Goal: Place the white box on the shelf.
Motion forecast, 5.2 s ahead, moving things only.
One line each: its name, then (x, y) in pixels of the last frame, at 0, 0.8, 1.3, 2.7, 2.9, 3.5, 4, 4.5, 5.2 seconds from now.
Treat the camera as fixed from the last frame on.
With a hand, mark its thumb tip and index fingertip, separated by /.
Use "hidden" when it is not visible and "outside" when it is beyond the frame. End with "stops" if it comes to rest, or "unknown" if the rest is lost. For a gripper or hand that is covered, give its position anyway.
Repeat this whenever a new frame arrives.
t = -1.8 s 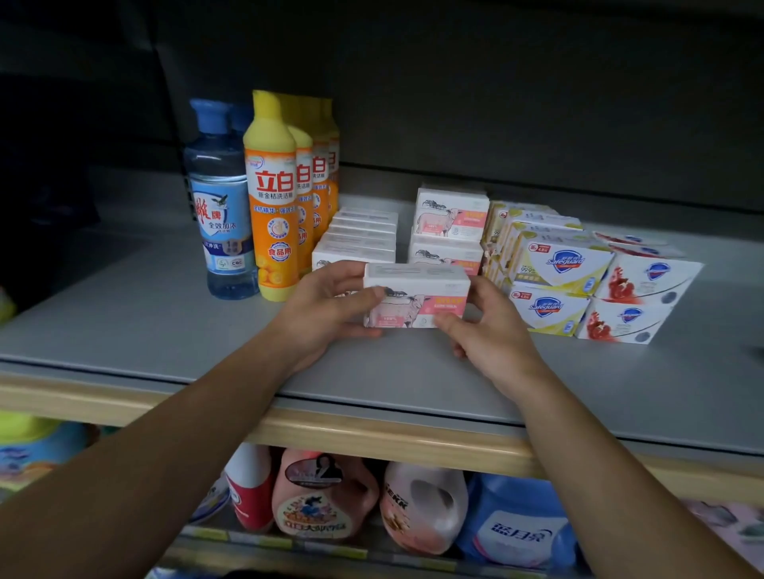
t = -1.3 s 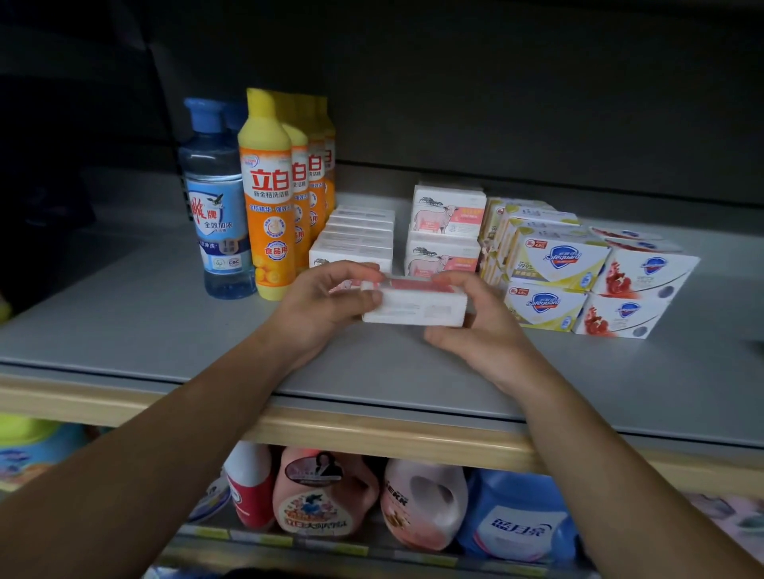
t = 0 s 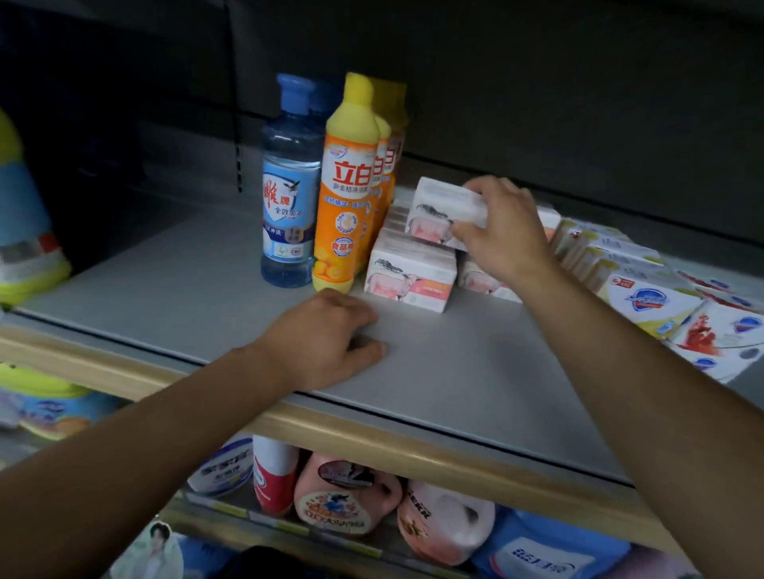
white and pink soap box: (446, 215) (422, 195) (422, 193) (431, 195) stops
white and pink soap box: (487, 279) (487, 279) (487, 279) (487, 279) (487, 279) (486, 281) (492, 277) (432, 331) (457, 318)
left hand: (390, 343)/(366, 331) (392, 345)/(386, 312) (391, 344)/(389, 307) (447, 317)/(452, 288) (499, 286)/(500, 257) (496, 286)/(489, 246) (522, 270)/(505, 239) (432, 306)/(439, 307) (441, 310)/(426, 318)
right hand: (455, 224)/(464, 188) (421, 202)/(418, 179) (406, 200)/(417, 178) (491, 356)/(498, 337) (494, 356)/(500, 338) (495, 356)/(500, 334) (492, 358)/(503, 333) (464, 377)/(481, 304) (520, 305)/(477, 346)

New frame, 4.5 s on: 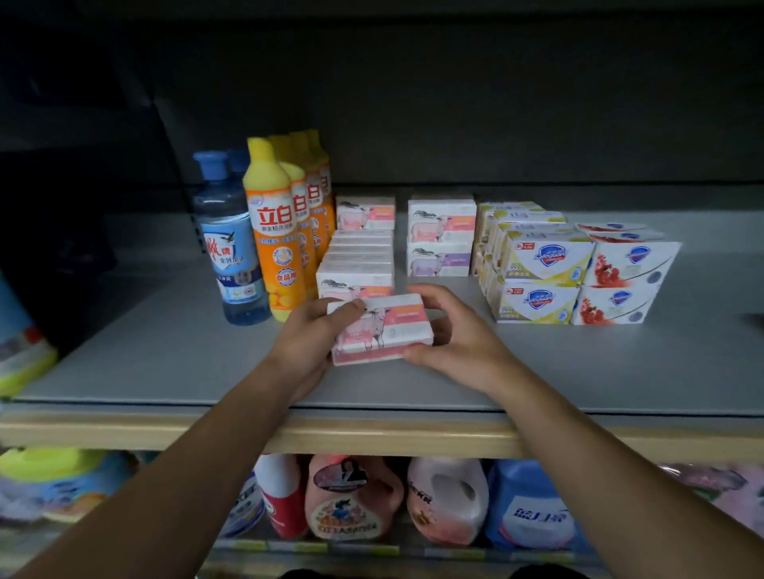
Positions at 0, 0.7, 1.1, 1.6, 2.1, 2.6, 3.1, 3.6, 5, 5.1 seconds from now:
white and pink soap box: (381, 328) (399, 312) (406, 305) (396, 311) (398, 321) (395, 309) (402, 326) (395, 287) (359, 218) (359, 218)
left hand: (363, 306)/(374, 305) (366, 307)/(363, 317) (364, 299)/(369, 302) (366, 334)/(359, 285) (360, 317)/(365, 310) (371, 340)/(370, 303) (365, 328)/(371, 307) (333, 346)/(325, 336) (332, 349)/(328, 326) (333, 349)/(328, 318)
right hand: (402, 358)/(400, 293) (435, 285)/(414, 330) (441, 288)/(428, 301) (420, 327)/(421, 295) (417, 327)/(424, 303) (419, 324)/(419, 298) (413, 323)/(421, 297) (387, 294)/(385, 254) (378, 266)/(385, 237) (405, 303)/(412, 275)

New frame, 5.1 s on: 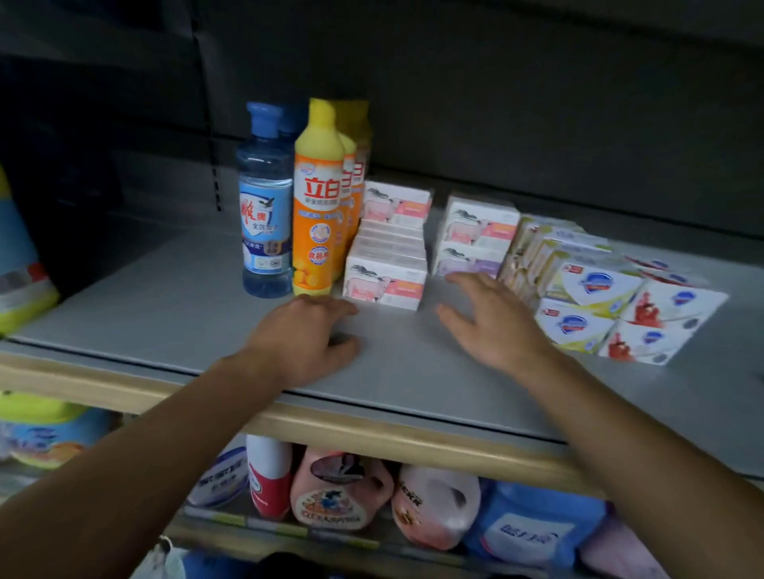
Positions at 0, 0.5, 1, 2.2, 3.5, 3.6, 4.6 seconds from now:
white and pink soap box: (480, 226) (480, 226) (481, 223) (423, 309) (423, 317) (423, 317) (430, 334)
left hand: (358, 341)/(354, 307) (463, 259)/(460, 234) (468, 233)/(457, 194) (413, 297)/(406, 296) (391, 310)/(393, 273) (392, 313)/(394, 273) (399, 324)/(407, 307)
right hand: (440, 306)/(448, 277) (461, 343)/(468, 326) (465, 344)/(469, 328) (441, 354)/(460, 268) (443, 334)/(450, 307) (441, 335)/(444, 314) (449, 327)/(461, 307)

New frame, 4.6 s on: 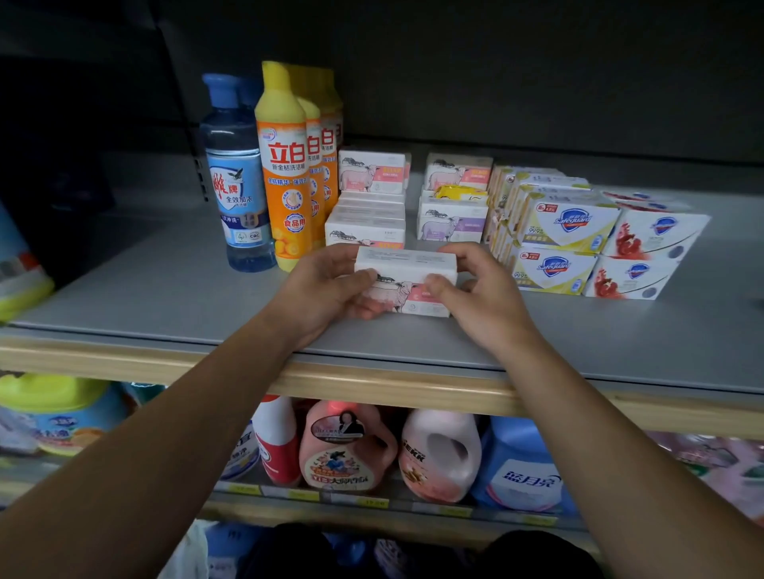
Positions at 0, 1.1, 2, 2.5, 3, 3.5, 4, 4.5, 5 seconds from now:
white and pink soap box: (405, 282) (388, 162) (374, 181) stops
white and purple soap box: (451, 221) (451, 221) (451, 221) (451, 221) (451, 221) (451, 221) (451, 221) (448, 227) (432, 205)
left hand: (375, 277)/(383, 261) (342, 295)/(338, 276) (347, 299)/(340, 268) (347, 298)/(339, 270) (345, 299)/(339, 271) (343, 294)/(338, 271) (443, 216)/(441, 199) (446, 230)/(434, 197) (435, 201)/(423, 173)
right hand: (426, 276)/(436, 255) (383, 169)/(387, 134) (367, 175)/(374, 147) (367, 175)/(371, 148) (368, 172)/(380, 140) (436, 298)/(444, 275) (440, 294)/(447, 277) (441, 295)/(448, 279) (436, 297)/(451, 273)

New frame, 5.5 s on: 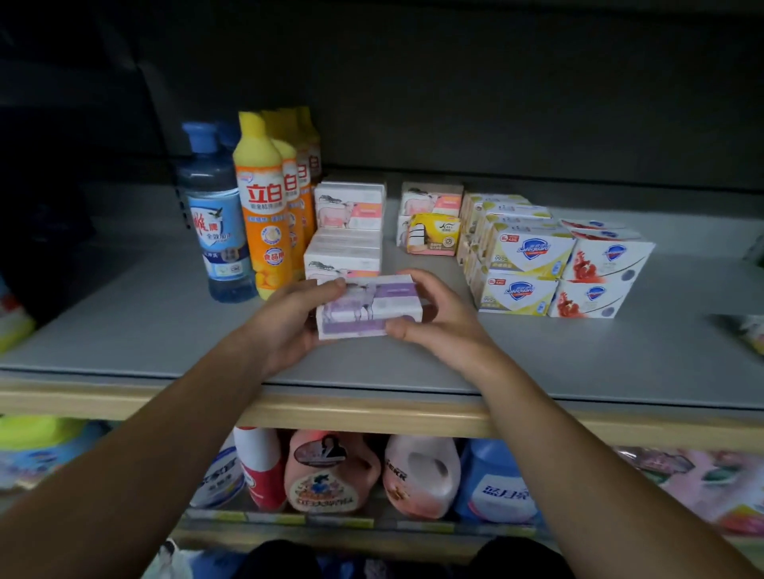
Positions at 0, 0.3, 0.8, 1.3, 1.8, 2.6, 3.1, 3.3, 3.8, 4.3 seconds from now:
white and purple soap box: (369, 307) (385, 294) (378, 294) (379, 300) (382, 306) (388, 313) (384, 312) (385, 248) (345, 217) (343, 216)
left hand: (347, 285)/(360, 281) (331, 272)/(351, 294) (332, 285)/(342, 279) (346, 311)/(350, 271) (344, 316)/(350, 299) (350, 307)/(356, 294) (323, 332)/(319, 312) stops
right hand: (386, 326)/(394, 274) (412, 281)/(399, 304) (399, 306)/(413, 267) (404, 304)/(405, 288) (398, 331)/(403, 294) (404, 307)/(410, 286) (383, 315)/(384, 286) (384, 254)/(391, 220) (349, 211)/(349, 184) (344, 210)/(351, 184)

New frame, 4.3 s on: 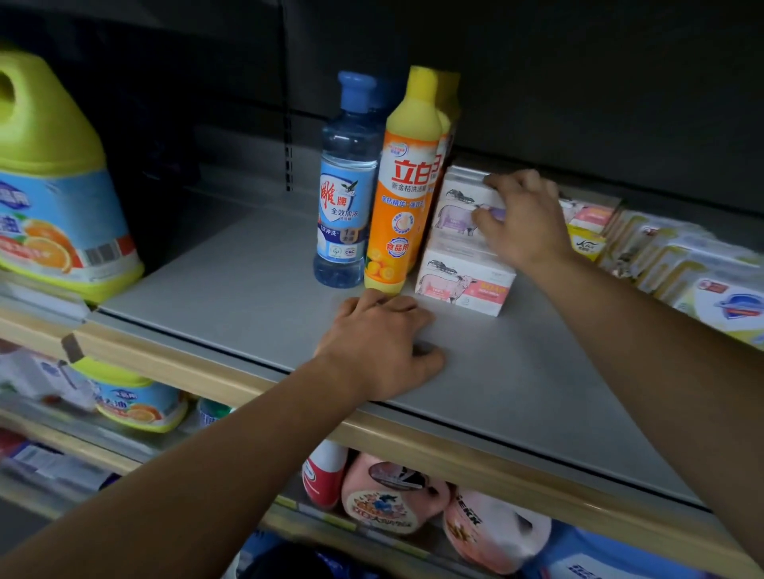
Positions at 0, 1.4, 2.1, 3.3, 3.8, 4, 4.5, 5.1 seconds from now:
crumpled yellow soap package: (585, 244) (575, 249) (596, 237) (516, 335) (528, 314) (534, 324) (535, 318) outside
left hand: (442, 348)/(431, 316) (582, 251)/(574, 216) (599, 242)/(571, 227) (507, 283)/(512, 316) (508, 348)/(507, 309) (515, 354)/(522, 302) (511, 327)/(516, 325) outside
right hand: (479, 207)/(491, 176) (552, 359)/(550, 341) (550, 360)/(549, 339) (543, 346)/(554, 316) (554, 348)/(556, 327) (541, 350)/(559, 332) (535, 362)/(587, 289) outside

